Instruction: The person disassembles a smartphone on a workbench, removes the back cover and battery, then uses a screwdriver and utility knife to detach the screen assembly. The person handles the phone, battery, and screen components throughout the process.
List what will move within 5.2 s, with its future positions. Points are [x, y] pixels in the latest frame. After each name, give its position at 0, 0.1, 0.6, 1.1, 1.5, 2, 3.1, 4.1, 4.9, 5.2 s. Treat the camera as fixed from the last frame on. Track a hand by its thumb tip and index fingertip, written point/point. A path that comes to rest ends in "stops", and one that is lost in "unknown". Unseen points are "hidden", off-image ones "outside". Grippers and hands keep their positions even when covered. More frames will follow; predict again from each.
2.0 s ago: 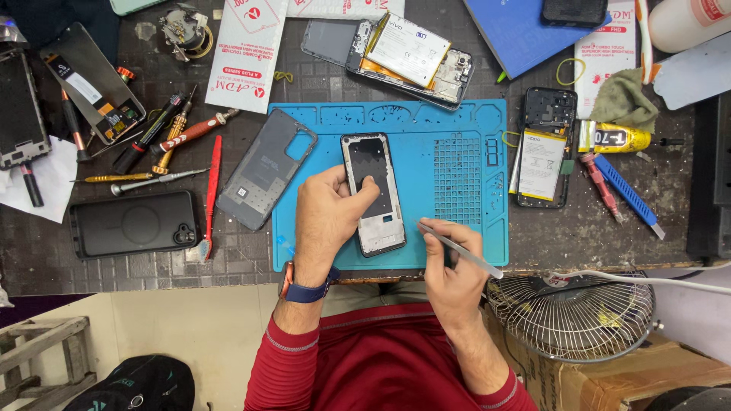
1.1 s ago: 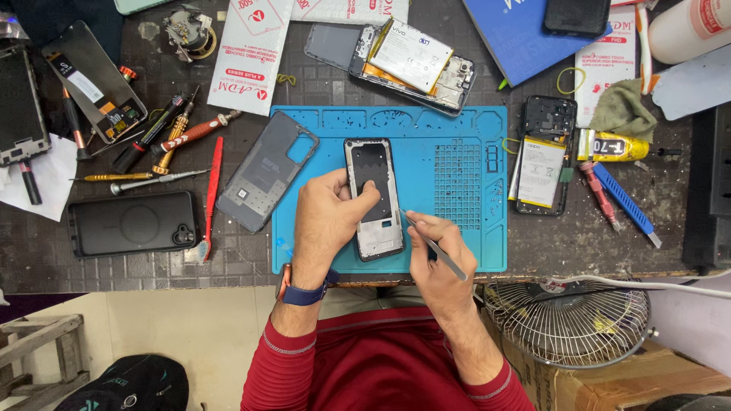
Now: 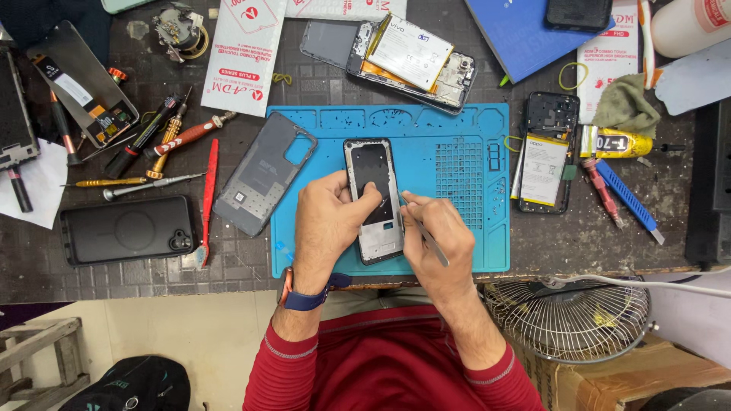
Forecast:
opened smartphone frame: [373, 200] [375, 201] [374, 199] [374, 198] [374, 199] [368, 189] [256, 225] [292, 239] [319, 241] [319, 252]
metal tweezers: [427, 236] [428, 241] [428, 243] [429, 232] [432, 225] hidden [407, 271] [387, 262] [382, 270] [380, 269]
left hand: [375, 186]/[365, 203] [375, 185]/[363, 203] [375, 185]/[363, 202] [375, 185]/[363, 201] [374, 186]/[363, 201] [358, 168]/[363, 177] [268, 188]/[272, 216] [299, 204]/[309, 226] [309, 220]/[325, 221] [311, 229]/[325, 233]
right hand: [408, 215]/[415, 215] [409, 220]/[417, 219] [407, 215]/[415, 217] [405, 201]/[413, 202] [405, 199]/[414, 200] [427, 246]/[425, 243] [366, 295]/[368, 285] [364, 296]/[364, 264] [366, 289]/[367, 259] [366, 288]/[361, 260]

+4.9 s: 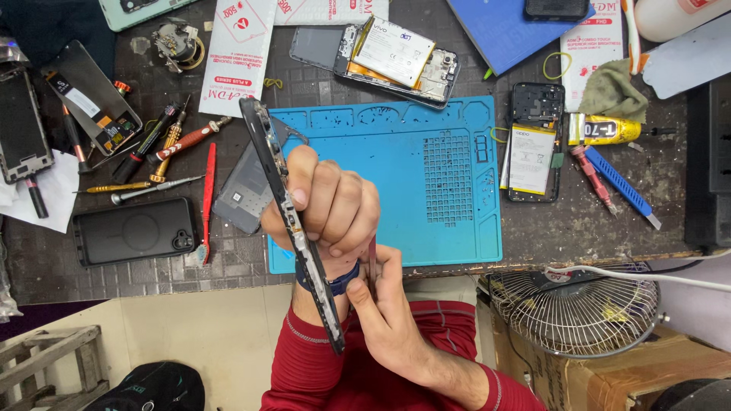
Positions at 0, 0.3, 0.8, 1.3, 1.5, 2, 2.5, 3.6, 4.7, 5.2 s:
opened smartphone frame: [292, 223] [293, 232] [340, 220] [362, 183] [362, 180] [360, 202] stops
metal tweezers: [372, 260] [370, 260] [406, 249] [442, 239] [471, 228] [475, 187] [467, 184] [464, 183] [448, 194] [456, 194]
left hand: [282, 203]/[297, 204] [284, 211]/[298, 214] [313, 209]/[337, 211] [353, 172]/[359, 163] [360, 173]/[352, 171] [386, 192]/[369, 189] [391, 190]/[370, 188] stops
right hand: [356, 279]/[358, 251] [356, 278]/[352, 253] [357, 283]/[355, 256] [430, 260]/[415, 251] [454, 241]/[446, 227] [447, 189]/[455, 184] [440, 186]/[444, 184] [437, 184]/[438, 184] [425, 196]/[427, 192] [424, 196]/[426, 193]

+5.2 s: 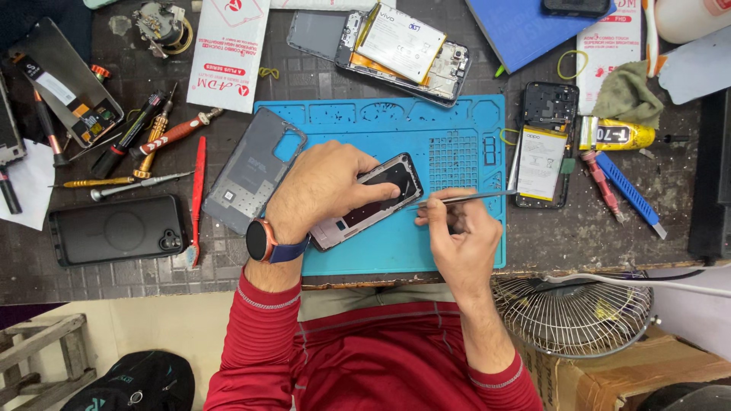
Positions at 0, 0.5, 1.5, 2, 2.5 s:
opened smartphone frame: [367, 202] [366, 202] [373, 205] [389, 182] [376, 176]
metal tweezers: [463, 199] [470, 207] [451, 199] [474, 190] [507, 205]
left hand: [396, 191]/[373, 188] [396, 194]/[372, 190] [365, 201]/[358, 161] [362, 197]/[375, 143] [400, 218]/[380, 141]
right hand: [430, 200]/[431, 196] [442, 197]/[445, 195] [423, 209]/[423, 206] [458, 201]/[449, 196] [464, 205]/[462, 198]

